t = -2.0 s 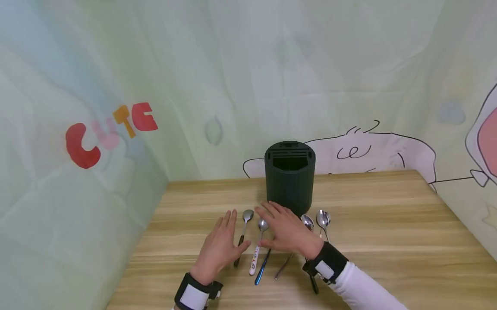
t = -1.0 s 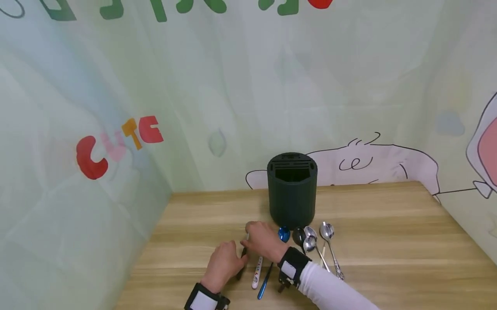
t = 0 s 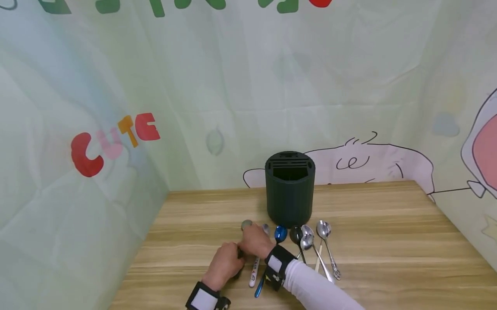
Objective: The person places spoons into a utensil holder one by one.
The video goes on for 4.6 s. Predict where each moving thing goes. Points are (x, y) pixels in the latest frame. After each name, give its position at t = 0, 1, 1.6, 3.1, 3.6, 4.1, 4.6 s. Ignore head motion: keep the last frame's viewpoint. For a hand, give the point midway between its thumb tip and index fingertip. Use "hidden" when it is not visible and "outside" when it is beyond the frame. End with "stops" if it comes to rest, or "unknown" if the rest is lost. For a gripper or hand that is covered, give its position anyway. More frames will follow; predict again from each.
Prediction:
steel spoon with black handle: (241, 251) (245, 232) (252, 214) (278, 209) (284, 212) (289, 206) (290, 185)
left hand: (233, 257) (237, 240) (244, 227) (271, 219) (277, 212) (279, 200) (281, 178)
right hand: (233, 240) (236, 225) (243, 210) (271, 195) (275, 197) (280, 191) (281, 169)

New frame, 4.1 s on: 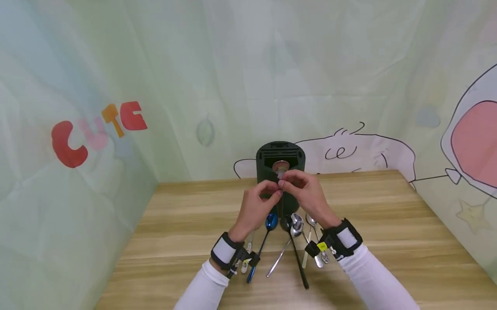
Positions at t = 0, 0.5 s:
steel spoon with black handle: (280, 195) (282, 175)
left hand: (271, 190) (273, 168)
right hand: (272, 181) (273, 159)

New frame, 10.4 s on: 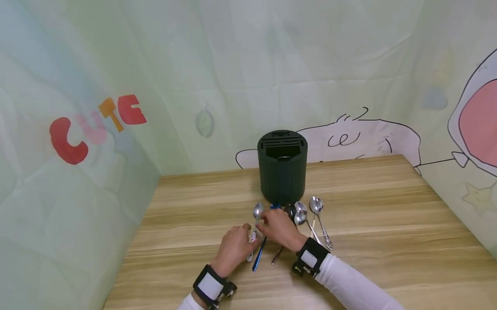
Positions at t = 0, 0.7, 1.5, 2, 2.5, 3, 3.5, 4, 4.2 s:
steel spoon with white patterned handle: (254, 233) (253, 233) (255, 230) (257, 220) (260, 212) (262, 203) (267, 180) (271, 154) (272, 145)
left hand: (246, 233) (245, 239) (246, 235) (248, 225) (253, 213) (254, 198) (258, 176) (262, 150) (263, 141)
right hand: (250, 223) (248, 226) (248, 223) (249, 209) (253, 200) (254, 192) (259, 171) (263, 145) (264, 136)

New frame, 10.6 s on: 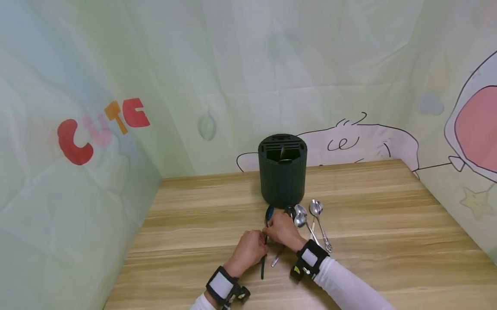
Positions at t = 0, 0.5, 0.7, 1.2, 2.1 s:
long metallic blue spoon: (266, 239) (265, 234) (266, 229) (271, 211) (279, 164)
left hand: (254, 246) (255, 236) (258, 231) (264, 211) (270, 160)
right hand: (260, 231) (255, 218) (255, 210) (261, 194) (269, 146)

